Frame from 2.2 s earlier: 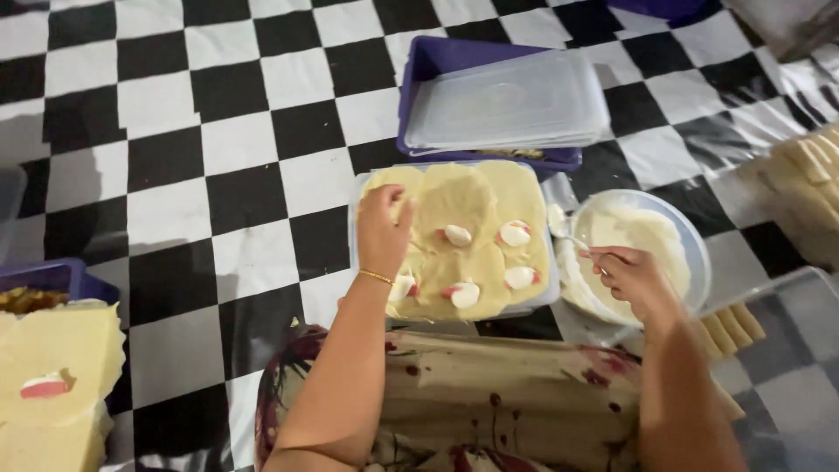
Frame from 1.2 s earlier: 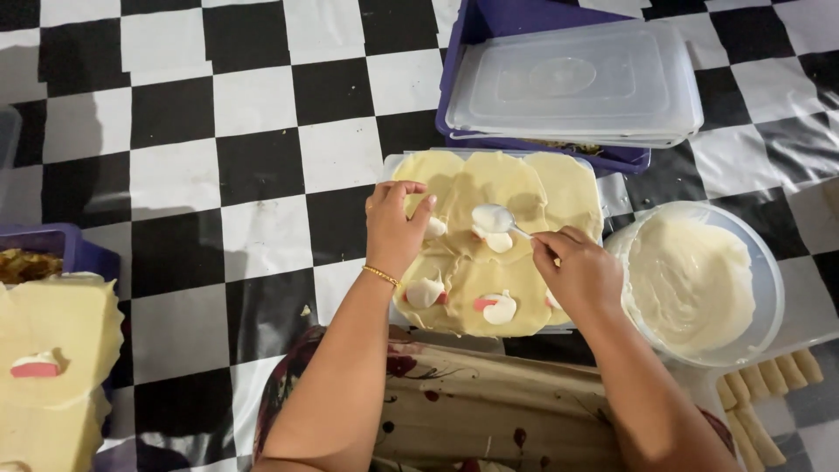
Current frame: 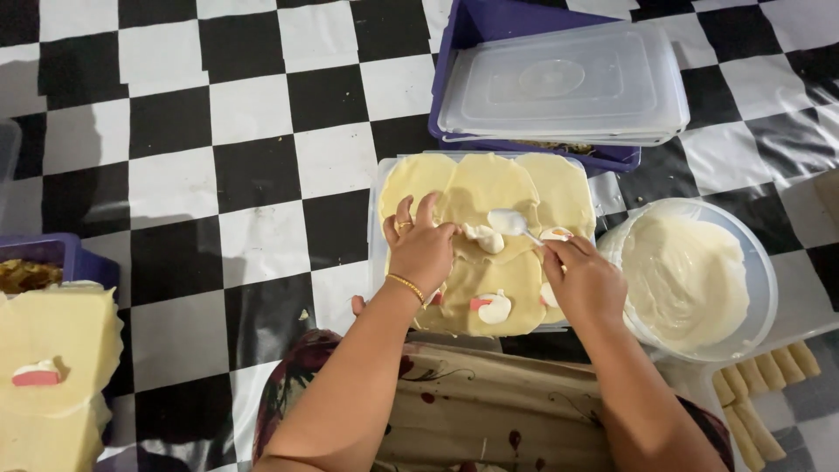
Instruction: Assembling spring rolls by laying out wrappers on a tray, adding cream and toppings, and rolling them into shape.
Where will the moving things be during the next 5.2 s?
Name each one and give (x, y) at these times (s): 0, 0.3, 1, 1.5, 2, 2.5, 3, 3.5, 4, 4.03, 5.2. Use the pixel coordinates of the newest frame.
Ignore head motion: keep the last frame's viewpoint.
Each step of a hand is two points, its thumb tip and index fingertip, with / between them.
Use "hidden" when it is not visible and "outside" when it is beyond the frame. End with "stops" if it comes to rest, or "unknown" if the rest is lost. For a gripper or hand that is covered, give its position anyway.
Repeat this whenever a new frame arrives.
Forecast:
metal spoon: (526, 233) (529, 235) (607, 239) (511, 296) (511, 305) (681, 317) (673, 319) (664, 322) stops
left hand: (449, 242)/(457, 235) (452, 244)/(453, 233) (445, 228)/(435, 218) (440, 228)/(432, 218) (439, 228)/(430, 218) (458, 259)/(451, 250) (459, 240)/(455, 242) (460, 232)/(455, 230) (456, 216)/(453, 215) (455, 215)/(451, 214) (473, 216)/(474, 224)
right hand: (549, 253)/(550, 248) (548, 252)/(548, 248) (628, 259)/(630, 257) (544, 302)/(543, 301) (541, 301)/(542, 306) (707, 334)/(722, 341) (608, 271)/(612, 266) (517, 251)/(519, 247) (506, 229)/(499, 215) (502, 234)/(496, 219) (538, 229)/(541, 231)

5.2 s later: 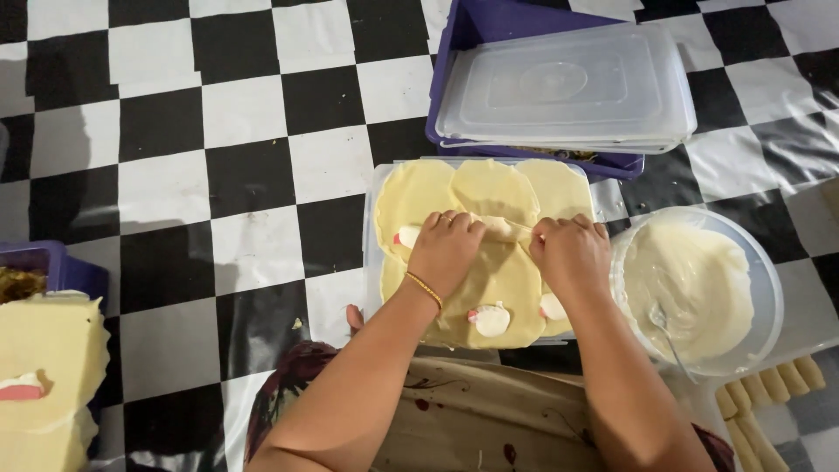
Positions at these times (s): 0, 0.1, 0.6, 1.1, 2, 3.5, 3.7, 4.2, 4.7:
spring roll wrapper with cream filling: (496, 207) (496, 207) (494, 206) (490, 207) (492, 192) (494, 177) (491, 169) (516, 190) (604, 378)
left hand: (472, 227)/(472, 235) (475, 233)/(474, 237) (484, 255)/(479, 245) (479, 238)/(469, 213) (468, 209)/(473, 203) (478, 173)/(476, 168) (479, 165)/(472, 161) (505, 215)/(512, 188) (584, 340)/(617, 345)
right hand: (539, 239)/(541, 241) (533, 237)/(536, 237) (507, 241)/(506, 241) (507, 244)/(508, 221) (507, 236)/(511, 207) (516, 190)/(513, 168) (516, 184)/(510, 161) (539, 188)/(534, 159) outside/(646, 402)

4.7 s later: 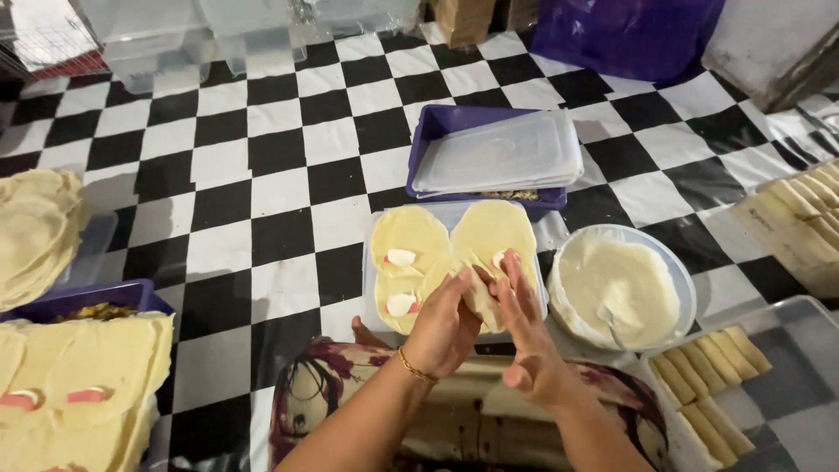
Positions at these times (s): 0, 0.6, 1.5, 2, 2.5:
spring roll wrapper with cream filling: (481, 298) (533, 378) (643, 381) (751, 402) (704, 408)
left hand: (466, 275)/(486, 277) (483, 339)/(544, 335) (582, 417)/(576, 372) (370, 362)/(368, 357) (371, 371)/(379, 364)
right hand: (503, 373)/(485, 285) (527, 438)/(544, 352) (660, 403)/(645, 365) (749, 422)/(753, 411) (714, 429)/(713, 409)

